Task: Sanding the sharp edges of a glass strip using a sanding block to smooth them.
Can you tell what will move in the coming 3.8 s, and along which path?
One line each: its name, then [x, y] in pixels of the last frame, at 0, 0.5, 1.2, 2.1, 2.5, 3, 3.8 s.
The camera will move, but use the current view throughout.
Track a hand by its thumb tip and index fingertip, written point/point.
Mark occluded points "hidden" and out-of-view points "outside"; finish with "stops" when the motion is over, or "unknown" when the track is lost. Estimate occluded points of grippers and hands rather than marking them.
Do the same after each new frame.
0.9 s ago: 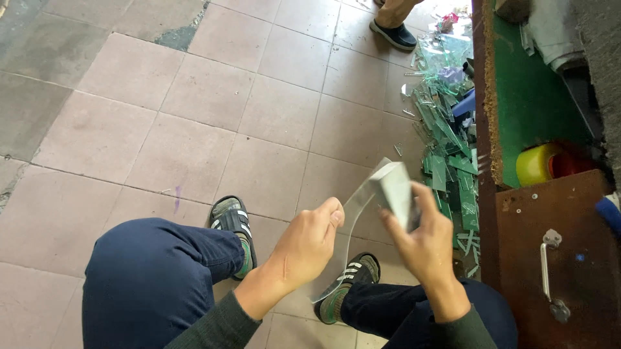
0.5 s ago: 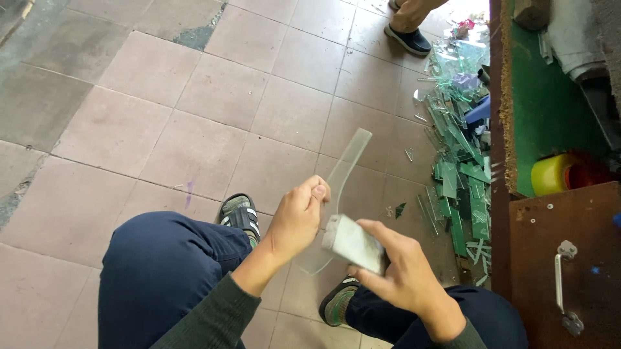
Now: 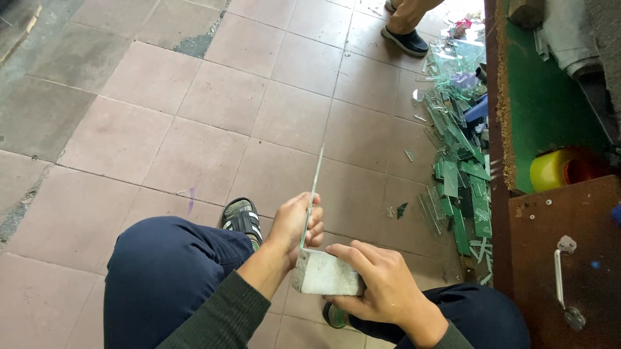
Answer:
clear glass strip: [310, 204] [328, 206] [365, 223] [314, 185] [337, 212] [372, 235] [374, 239]
whitish sanding block: [328, 273] [339, 257] [464, 187] [346, 251] [368, 219] [425, 190] [421, 191]
left hand: [311, 195]/[319, 202] [326, 204]/[335, 212] [361, 217]/[368, 237] [311, 176]/[314, 197] [335, 201]/[337, 222] [365, 231]/[353, 247] [368, 236]/[358, 250]
right hand: [326, 292]/[330, 252] [332, 279]/[341, 238] [460, 187]/[456, 188] [343, 279]/[352, 232] [361, 240]/[374, 207] [414, 204]/[433, 186] [411, 207]/[426, 190]

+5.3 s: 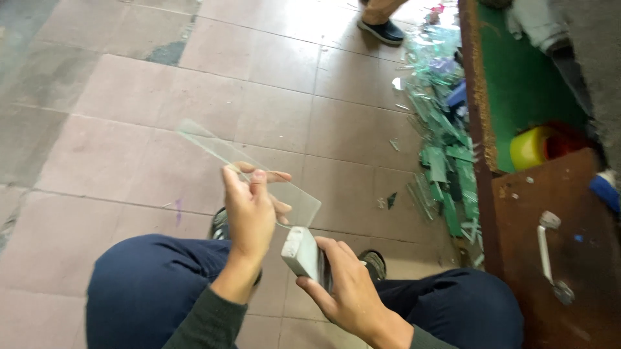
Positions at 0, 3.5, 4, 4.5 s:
clear glass strip: [252, 174] hidden outside hidden
small thin grey piece: hidden outside [455, 81] [351, 167]
left hand: [256, 173]/[254, 174] [342, 207]/[340, 188] [361, 210]/[362, 179] [312, 199]/[328, 213]
right hand: [301, 278]/[312, 248] outside unknown

